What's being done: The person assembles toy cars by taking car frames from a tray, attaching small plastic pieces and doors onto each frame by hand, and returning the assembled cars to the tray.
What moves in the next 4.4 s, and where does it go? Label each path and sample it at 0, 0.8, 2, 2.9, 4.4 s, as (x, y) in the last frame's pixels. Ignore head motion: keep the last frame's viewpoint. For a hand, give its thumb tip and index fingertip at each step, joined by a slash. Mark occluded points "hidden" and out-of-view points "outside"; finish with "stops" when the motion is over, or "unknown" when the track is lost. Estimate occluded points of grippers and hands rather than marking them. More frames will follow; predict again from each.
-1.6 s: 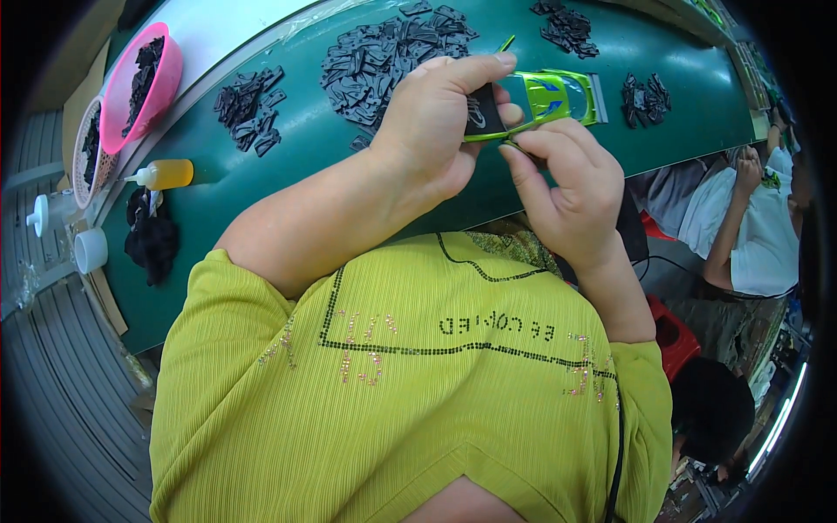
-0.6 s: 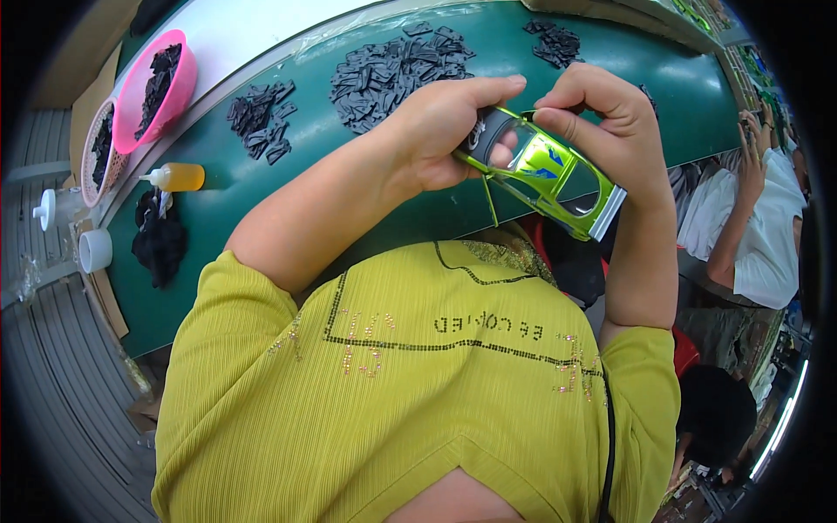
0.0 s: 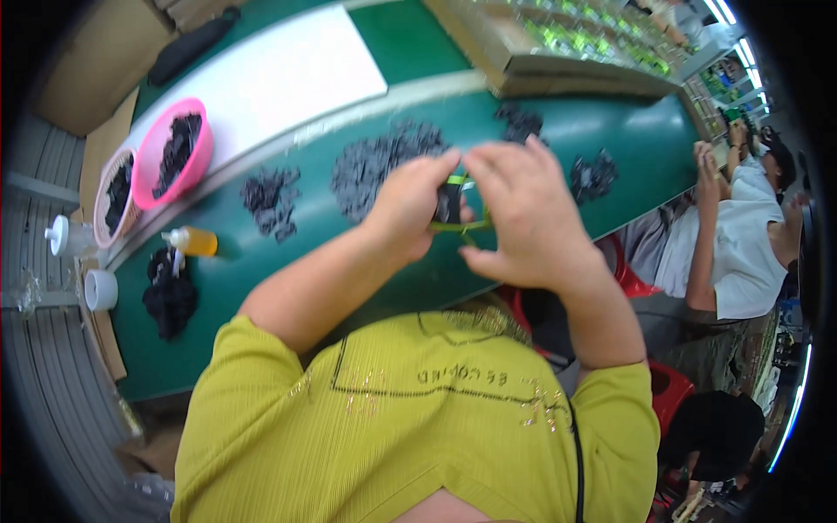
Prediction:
green toy car body: (468, 203) (486, 151) hidden hidden hidden
green toy car body: hidden outside outside outside (505, 243)
left hand: (452, 147)/(463, 161) (422, 116)/(424, 122) (438, 142)/(434, 149) (449, 131)/(443, 126) (498, 251)/(489, 240)
right hand: (476, 242)/(470, 156) (525, 169)/(528, 148) (537, 52)/(557, 46) (570, 61)/(568, 41) (570, 191)/(585, 192)

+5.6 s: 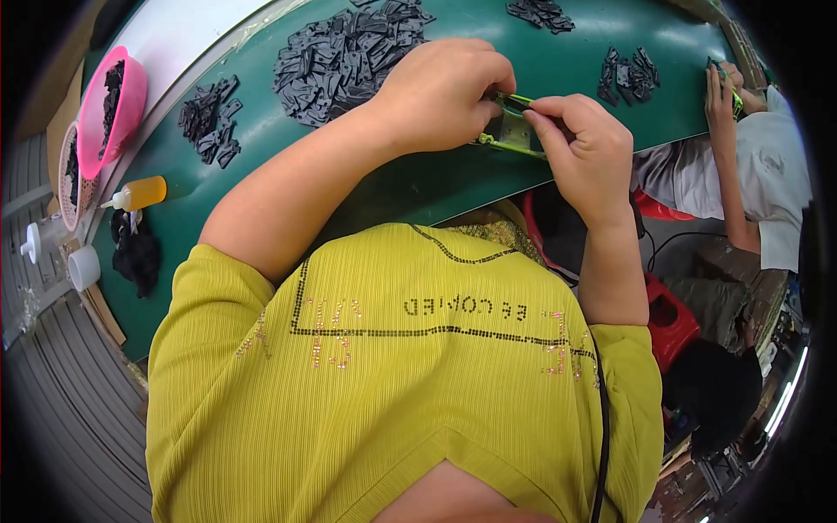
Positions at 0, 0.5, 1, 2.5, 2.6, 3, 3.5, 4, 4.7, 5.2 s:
green toy car body: (513, 127) (503, 122) (507, 120) (526, 118) (527, 119) (518, 119) (514, 118) (502, 126) (512, 119) (526, 116)
small black plastic piece: hidden hidden hidden outside outside (513, 134) (508, 139) hidden hidden hidden
left hand: (489, 106)/(497, 87) (494, 104)/(502, 84) (496, 96)/(500, 81) (490, 132)/(518, 80) (489, 131)/(519, 80) (492, 133)/(534, 83) (488, 140)/(496, 125) (479, 150)/(478, 142) (488, 142)/(493, 132) (501, 135)/(504, 128)
right hand: (537, 115)/(539, 108) (529, 110)/(530, 106) (535, 98)/(541, 85) (591, 6)/(596, 0) (598, 8)/(601, 1) (534, 136)/(532, 131) (530, 150)/(520, 141) (504, 160)/(514, 156) (523, 149)/(520, 137) (536, 141)/(537, 132)

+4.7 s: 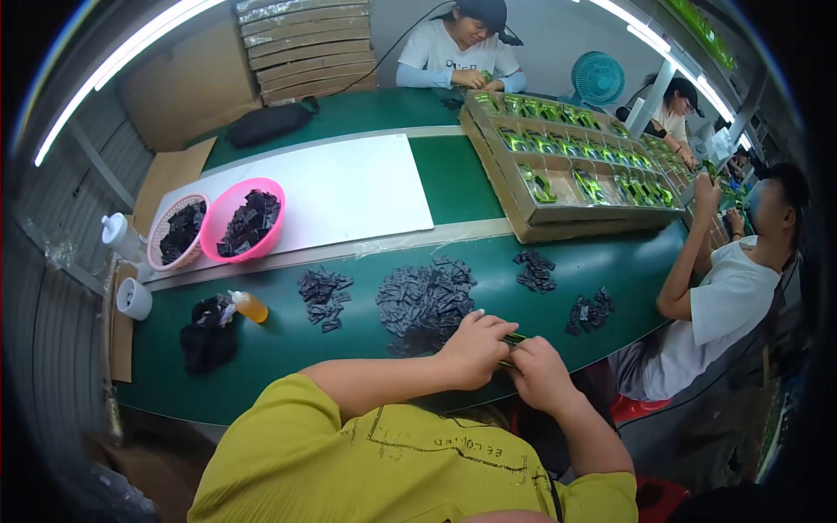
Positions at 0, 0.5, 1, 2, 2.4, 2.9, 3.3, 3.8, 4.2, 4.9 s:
green toy car body: (510, 350) (519, 347) (515, 347) (505, 358) (505, 369) (503, 372) (498, 383) (513, 388) (526, 380) (519, 375)
left hand: (493, 365)/(497, 359) (502, 360)/(504, 355) (509, 363)/(502, 348) (506, 343)/(504, 340) (502, 330)/(502, 338) (500, 331)/(500, 340) (502, 337)/(503, 346) (514, 343)/(516, 353) (519, 334)/(519, 349) (512, 327)/(518, 338)
right hand: (515, 369)/(514, 362) (524, 363)/(524, 357) (529, 358)/(537, 351) (520, 350)/(513, 338) (519, 352)/(514, 342) (514, 349)/(516, 346) (514, 358)/(517, 357) (526, 363)/(529, 356) (526, 356)/(528, 349) (534, 350)/(535, 341)

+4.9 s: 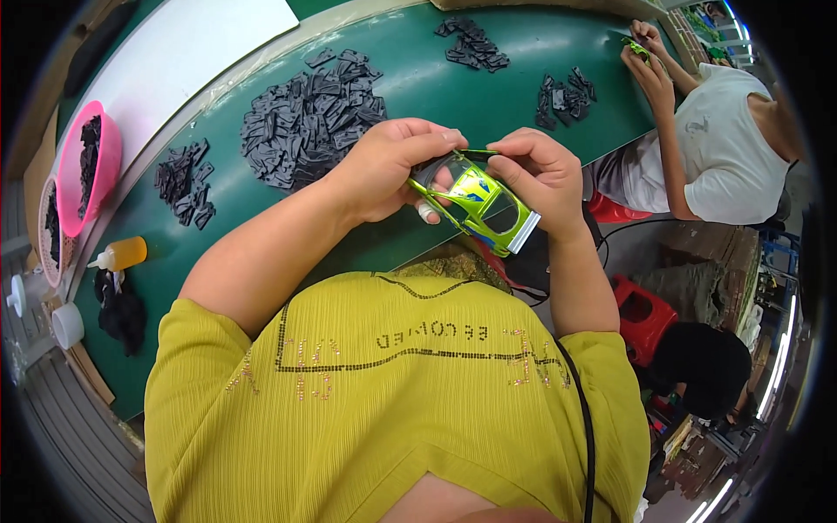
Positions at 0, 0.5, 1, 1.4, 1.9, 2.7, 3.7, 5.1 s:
green toy car body: (476, 203) (472, 216) (467, 210) (452, 156) (448, 147) (459, 135) (474, 141) (460, 144)
left hand: (451, 134)/(465, 147) (450, 145)/(463, 156) (453, 148)/(463, 160) (428, 125)/(429, 126) (417, 128)/(418, 113) (448, 108)/(421, 139) (458, 113)/(423, 144) (445, 119)/(401, 148)
right hand: (492, 163)/(492, 150) (492, 175)/(494, 166) (470, 166)/(471, 160) (485, 175)/(498, 166) (465, 184)/(470, 176) (469, 188)/(473, 178) (455, 188)/(462, 184) (447, 191)/(452, 187)

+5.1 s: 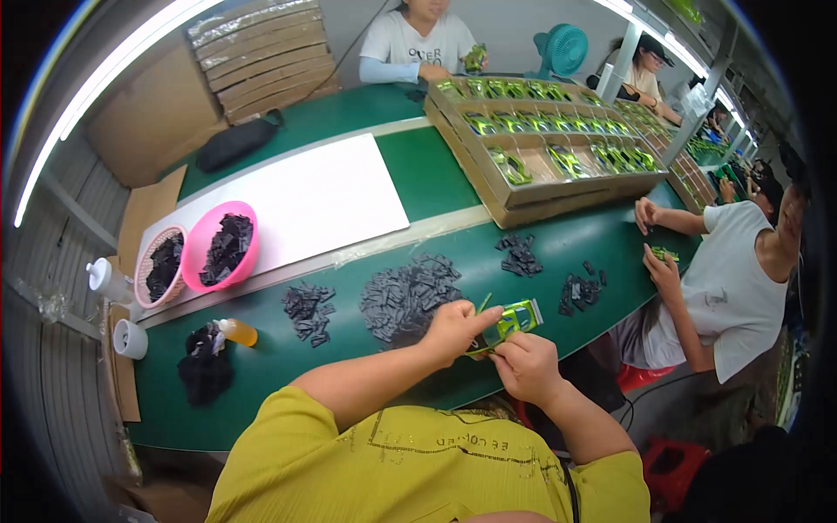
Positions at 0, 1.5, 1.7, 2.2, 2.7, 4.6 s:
left hand: (497, 307)/(466, 325) (486, 338)/(455, 341) (490, 331)/(453, 335) (484, 304)/(462, 321) (502, 297)/(479, 318) (499, 307)/(472, 330)
right hand: (494, 357)/(498, 354) (489, 356)/(488, 362) (489, 352)/(485, 362) (489, 358)/(495, 351) (503, 353)/(510, 348) (523, 350)/(510, 349)

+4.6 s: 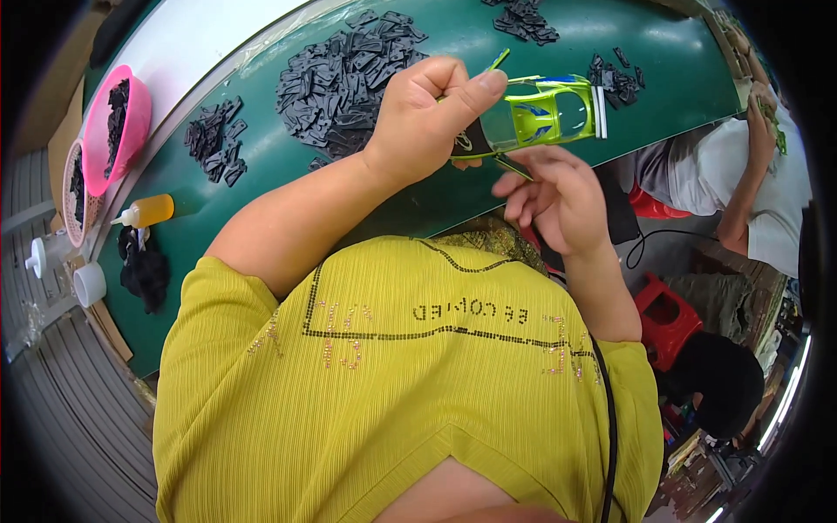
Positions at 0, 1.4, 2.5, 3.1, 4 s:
green toy car body: (530, 115) (522, 122) (508, 119) hidden hidden
left hand: (498, 79)/(454, 115) (492, 77)/(481, 108) (471, 62)/(477, 106) (500, 105)/(494, 78) (494, 127)/(493, 105)
right hand: (536, 152)/(516, 147) (515, 178)/(532, 176) (539, 148)/(550, 75) outside unknown

